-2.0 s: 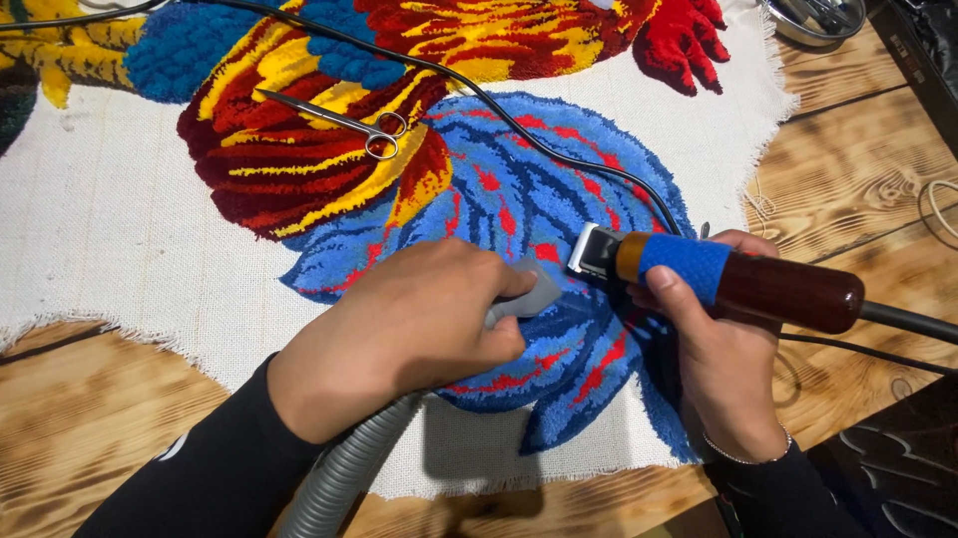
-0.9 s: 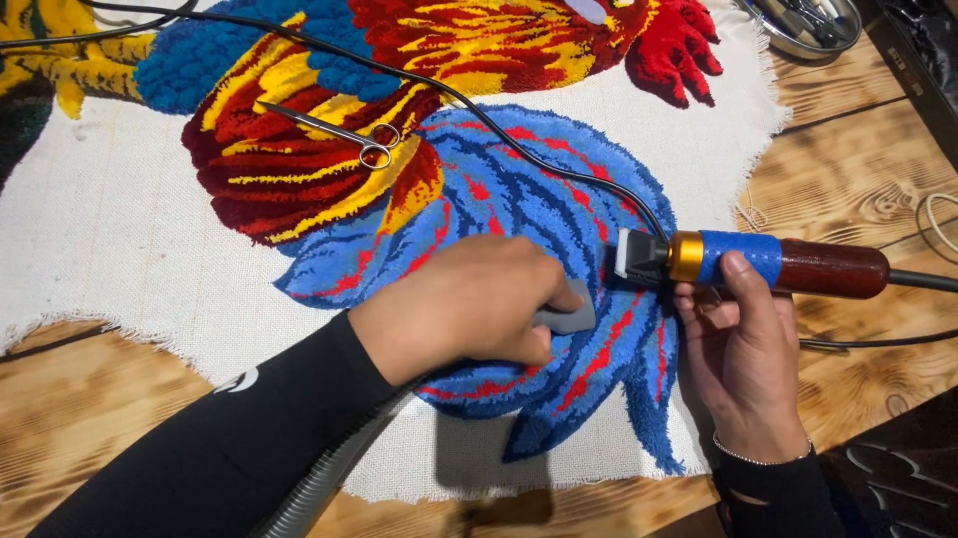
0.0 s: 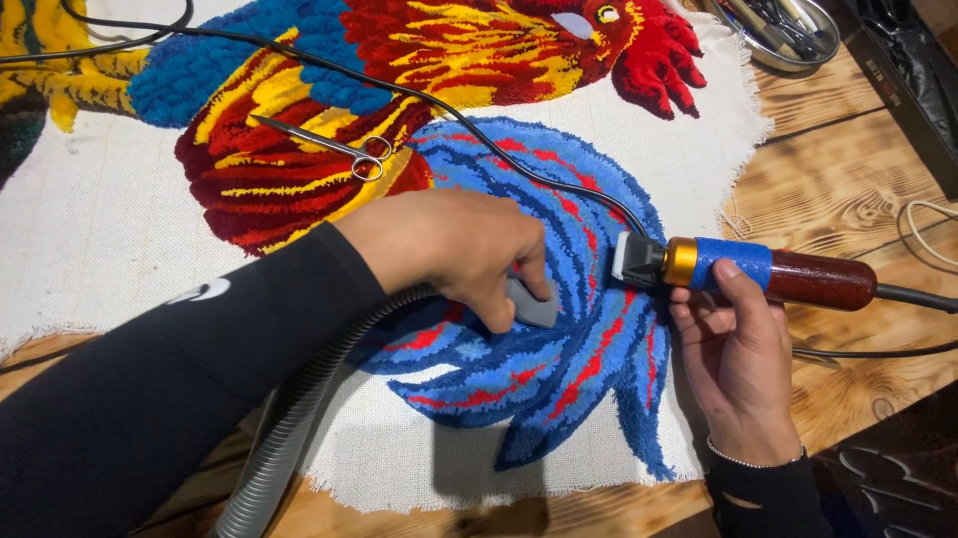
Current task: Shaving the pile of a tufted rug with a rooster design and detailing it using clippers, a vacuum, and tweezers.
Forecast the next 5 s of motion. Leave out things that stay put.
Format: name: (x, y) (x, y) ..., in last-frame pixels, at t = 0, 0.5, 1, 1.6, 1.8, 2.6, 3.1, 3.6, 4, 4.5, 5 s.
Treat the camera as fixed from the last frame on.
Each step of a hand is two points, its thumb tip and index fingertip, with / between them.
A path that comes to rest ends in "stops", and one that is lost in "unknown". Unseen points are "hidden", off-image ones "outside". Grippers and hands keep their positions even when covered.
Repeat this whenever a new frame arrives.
electric clippers with blue-taped handle: (744, 269) (749, 270) (743, 262) (659, 140) (635, 139) (612, 118) (623, 127) stops
grey ribbed vacuum hose with nozzle: (319, 381) (344, 362) (354, 340) (365, 324) (371, 320) (361, 356) (377, 379) (354, 428) (376, 400) (401, 388) (346, 395)
metal tweezers: hidden hidden hidden hidden hidden (654, 260) (676, 274) (693, 285) (601, 222) (579, 189) (601, 150)
left hand: (497, 325)/(546, 291) (514, 320)/(551, 290) (509, 288)/(536, 246) (495, 240)/(524, 159) (500, 238)/(529, 153) (478, 284)/(479, 243) (484, 305)/(486, 265) (444, 389)/(462, 328) (452, 344)/(471, 242) (483, 328)/(464, 262) (489, 269)/(484, 237)
right hand: (728, 265)/(709, 259) (738, 263)/(710, 253) (798, 233)/(715, 243) (693, 83)/(632, 129) (671, 72)/(619, 141) (595, 138)/(624, 91) (671, 301)/(646, 266) (723, 305)/(708, 271) (622, 243)/(603, 214) (616, 164)/(586, 178) (649, 137)/(607, 136)

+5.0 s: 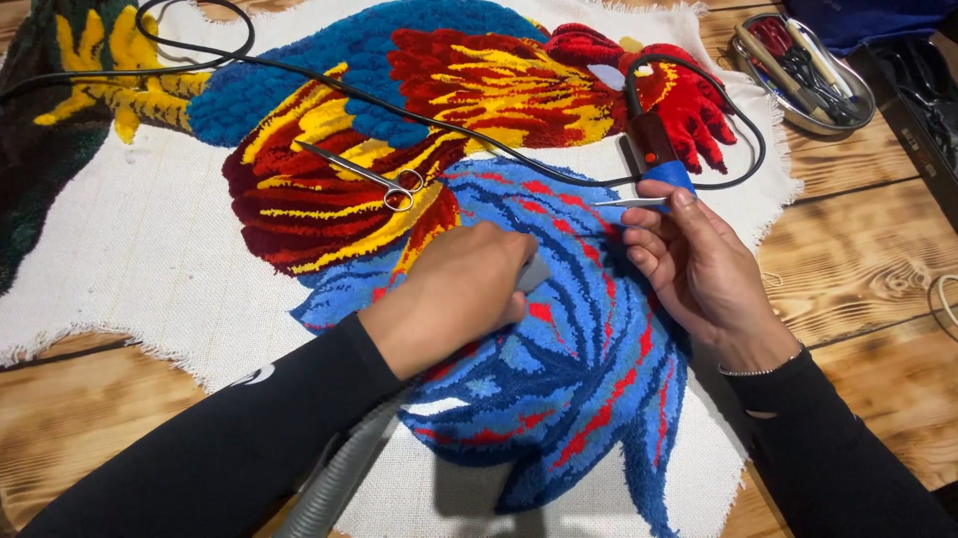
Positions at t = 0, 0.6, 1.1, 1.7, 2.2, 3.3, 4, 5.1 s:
grey ribbed vacuum hose with nozzle: (382, 418) (407, 385) (486, 378) stops
metal tweezers: (638, 202) (633, 215) (678, 216) (640, 175) (646, 195) (649, 204) (664, 200) (605, 256)
left hand: (520, 306)/(518, 274) (505, 305)/(500, 266) (162, 231)/(72, 186) outside (469, 214)/(455, 179) (525, 212)/(513, 212) (563, 245)/(566, 236) (542, 248)/(538, 240)
right hand: (685, 192)/(644, 188) (679, 205)/(646, 204) (728, 202)/(683, 209) (656, 167)/(630, 171) (655, 197)/(642, 190) (627, 224)/(629, 203) (639, 220)/(638, 198) (588, 281)/(583, 264)

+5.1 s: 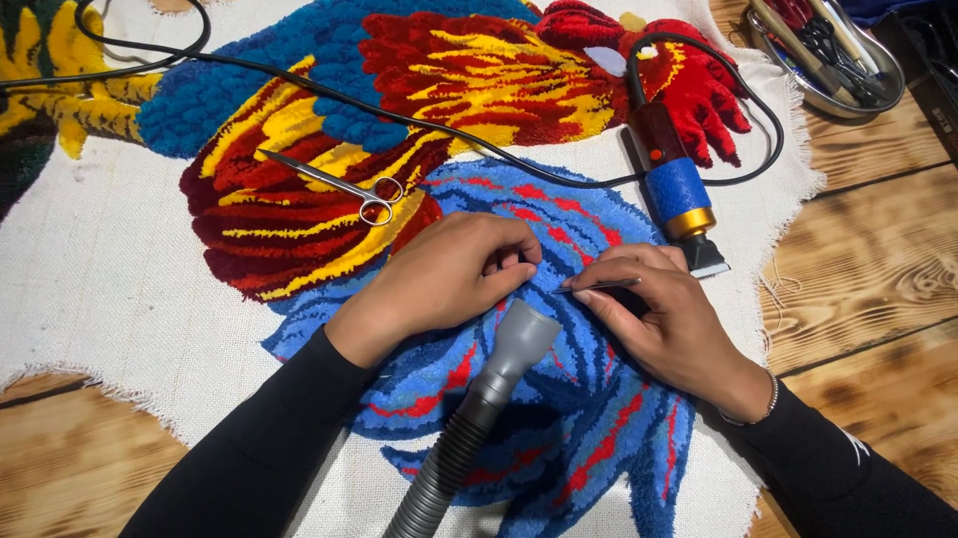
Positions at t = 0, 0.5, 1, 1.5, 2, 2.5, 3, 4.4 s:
metal tweezers: (602, 285) (612, 284) (605, 290) (611, 283) (607, 285) (627, 277) stops
left hand: (531, 274)/(527, 262) (547, 270)/(538, 196) (550, 275)/(536, 190) stops
right hand: (584, 306)/(577, 287) (586, 301)/(587, 280) (582, 309)/(578, 289) (586, 305)/(587, 284) (585, 308)/(580, 288) (601, 295)/(603, 274) (598, 288)/(600, 272) (596, 288)/(600, 271)

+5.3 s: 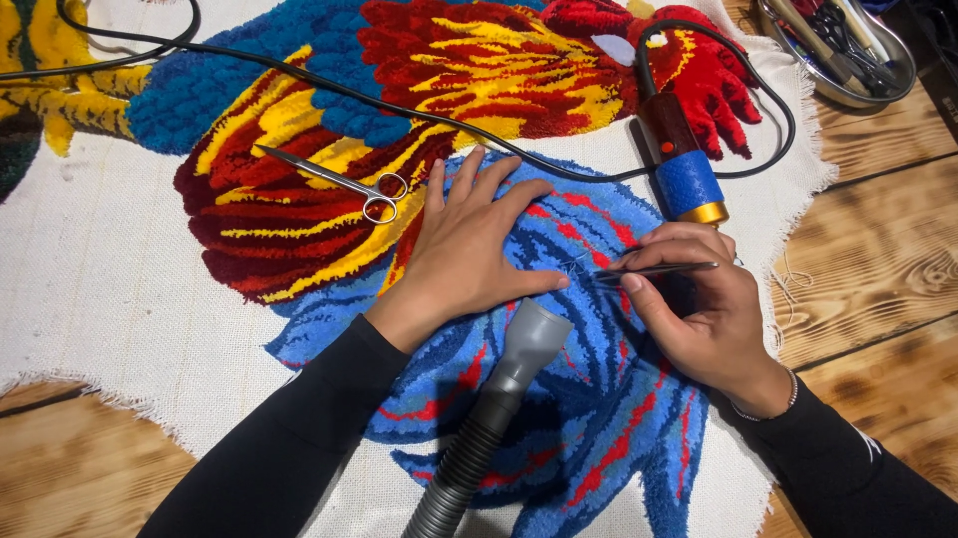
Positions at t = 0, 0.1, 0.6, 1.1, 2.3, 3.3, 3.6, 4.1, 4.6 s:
metal tweezers: (656, 271) (661, 269) (682, 270) (677, 276) (675, 284) (690, 272) (693, 269) (692, 268) (652, 277)
left hand: (564, 294)/(545, 186) (560, 286)/(548, 188) (585, 307)/(534, 191) (587, 294)/(550, 173) (589, 302)/(583, 137) (571, 345)/(612, 180) (575, 340)/(613, 177) (574, 341)/(609, 182) (562, 277)/(563, 160)
right hand: (627, 283)/(633, 268) (631, 281)/(635, 266) (651, 278)/(661, 261) (646, 286)/(656, 267) (640, 295)/(650, 276) (658, 280)/(668, 261) (662, 275)/(674, 256) (660, 275)/(672, 253) (620, 289)/(625, 269)

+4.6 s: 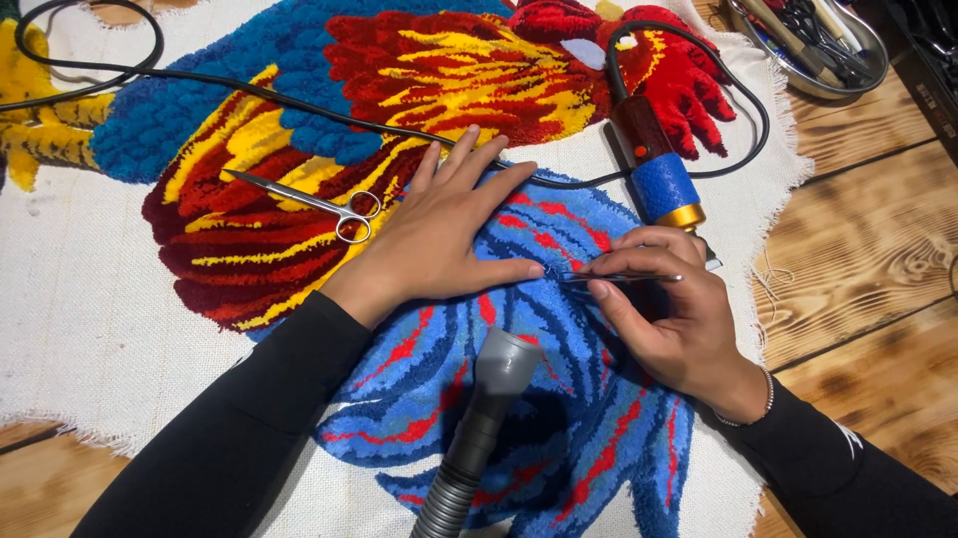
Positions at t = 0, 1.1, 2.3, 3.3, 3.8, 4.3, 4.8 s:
metal tweezers: (624, 278) (626, 272) (594, 282) (587, 288) (587, 288) (608, 269) (587, 284)
left hand: (536, 282)/(532, 163) (519, 333)/(529, 158) (532, 292)/(533, 169) (524, 295)/(530, 167) (524, 295)/(529, 168) (524, 294)/(529, 168) (523, 283)/(529, 166)
right hand: (593, 292)/(597, 272) (596, 286)/(601, 269) (572, 303)/(574, 281) (567, 311)/(562, 289) (564, 307)/(561, 286) (578, 286)/(579, 274) (564, 307)/(562, 286)

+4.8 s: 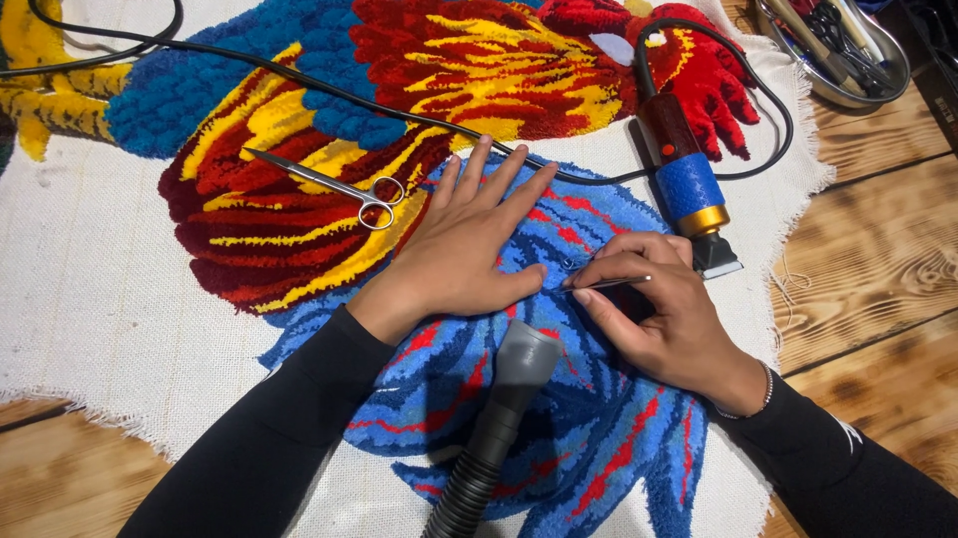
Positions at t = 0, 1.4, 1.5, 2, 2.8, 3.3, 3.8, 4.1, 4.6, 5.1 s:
metal tweezers: (605, 284) (603, 283) (609, 279) (600, 284) (603, 284) (646, 258) (603, 286) (602, 286) (606, 283) (632, 268)
right hand: (580, 305)/(580, 285) (581, 303)/(578, 283) (587, 297)/(584, 279) (579, 303)/(576, 283) (581, 304)/(579, 283) (616, 265)/(620, 250) (581, 306)/(578, 286) (582, 304)/(577, 284) (583, 303)/(580, 283) (602, 277)/(607, 260)

